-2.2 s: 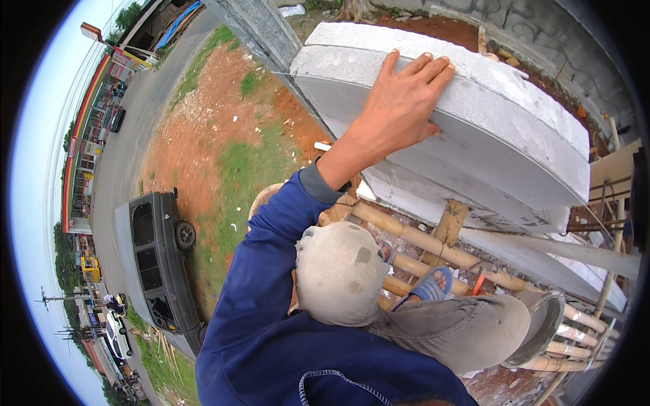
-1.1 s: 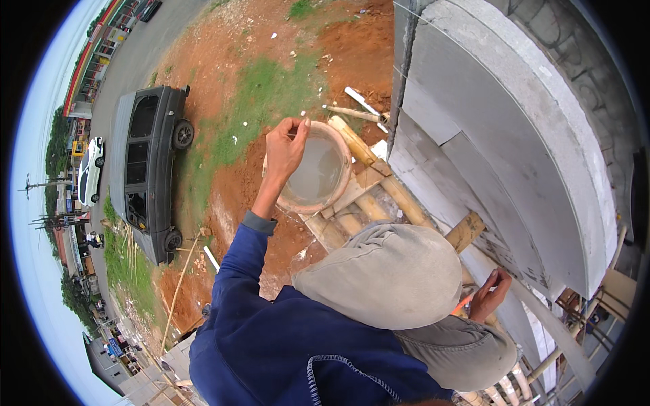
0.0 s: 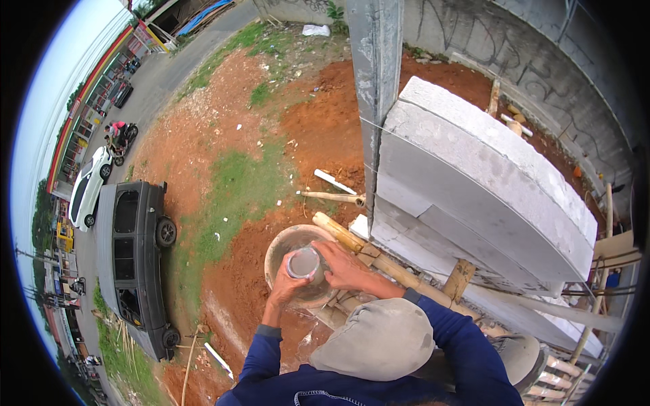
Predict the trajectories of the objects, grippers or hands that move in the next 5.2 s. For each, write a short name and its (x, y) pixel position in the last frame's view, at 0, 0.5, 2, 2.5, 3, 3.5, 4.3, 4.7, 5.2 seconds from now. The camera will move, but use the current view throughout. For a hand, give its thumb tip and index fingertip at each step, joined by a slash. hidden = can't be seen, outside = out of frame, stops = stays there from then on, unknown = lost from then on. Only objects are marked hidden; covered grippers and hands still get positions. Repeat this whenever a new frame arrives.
clear plastic cup: (304, 264) (306, 264) (554, 140) (589, 192) (612, 246) (608, 228) (596, 215) (516, 121) (566, 130)
left hand: (314, 280)/(301, 251) (285, 280)/(292, 250) (455, 195)/(472, 134) (451, 194)/(468, 132) (448, 192)/(467, 131) (449, 192)/(468, 132) (456, 195)/(477, 139) (464, 196)/(480, 139) (463, 197)/(480, 138)
right hand: (322, 276)/(313, 246) (306, 283)/(300, 248) (542, 151)/(554, 111) (579, 200)/(598, 168) (603, 250)/(621, 230) (599, 239)/(617, 215) (588, 222)/(605, 190) (513, 139)/(525, 101) (555, 126)/(565, 94)

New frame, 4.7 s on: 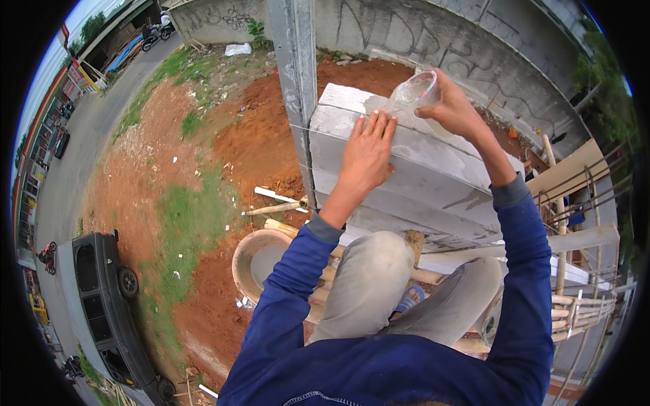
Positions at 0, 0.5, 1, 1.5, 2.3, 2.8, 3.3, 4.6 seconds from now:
clear plastic cup: (419, 96) (463, 92) (551, 171) (550, 199) (487, 120) (558, 184) (547, 232) (485, 268)
left hand: (389, 168)/(393, 118) (389, 169)/(393, 118) (383, 168)/(390, 118) (378, 168)/(387, 117) (378, 167)/(387, 117) (377, 167)/(387, 117) (373, 166)/(394, 118) (361, 162)/(391, 114)
right hand: (419, 111)/(426, 79) (450, 91)/(460, 64) (543, 169)/(558, 147) (542, 201)/(557, 180) (483, 136)/(495, 108) (551, 182)/(565, 165) (536, 232)/(551, 218) (475, 267)/(495, 262)

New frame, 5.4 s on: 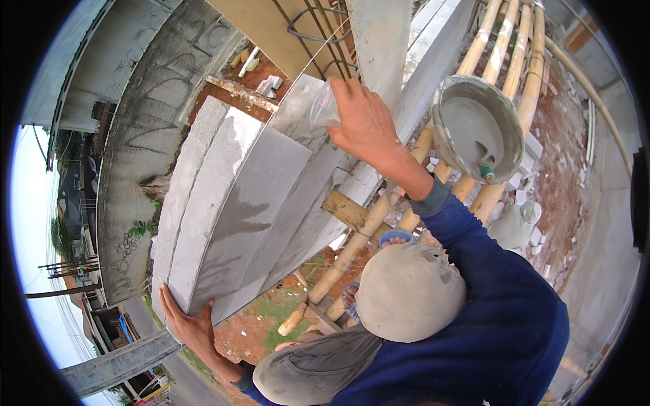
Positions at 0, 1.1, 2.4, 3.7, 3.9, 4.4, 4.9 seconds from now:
clear plastic cup: (327, 108) (461, 141) (416, 38) hidden hidden (479, 46) (388, 178)
left hand: (207, 307)/(162, 284) (206, 308)/(162, 285) (210, 305)/(163, 288) (207, 321)/(163, 293) (207, 320)/(163, 293) (208, 313)/(163, 289) (280, 337)/(273, 315)
right hand: (335, 120)/(336, 85) (435, 154)/(466, 117) (413, 31)/(431, 23) (427, 30)/(423, 20) (429, 27)/(420, 12) (467, 43)/(474, 30) (383, 205)/(380, 168)

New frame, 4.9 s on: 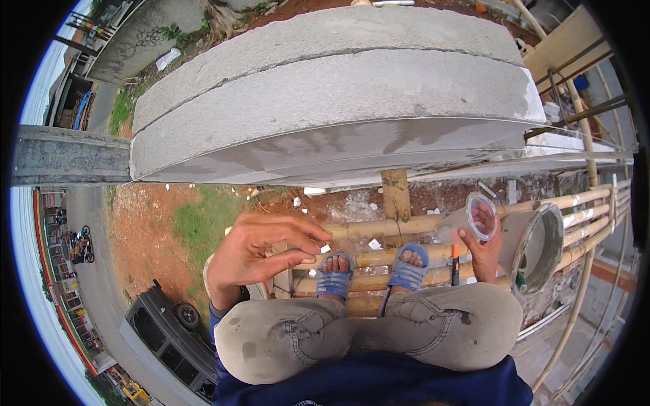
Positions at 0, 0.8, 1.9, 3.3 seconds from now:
clear plastic cup: (480, 219) (227, 266) hidden hidden
left hand: (301, 281)/(315, 249) (251, 276)/(227, 249) outside outside
right hand: (459, 232)/(479, 205) (383, 234)/(385, 226) (353, 239)/(346, 227) (344, 243)/(329, 223)

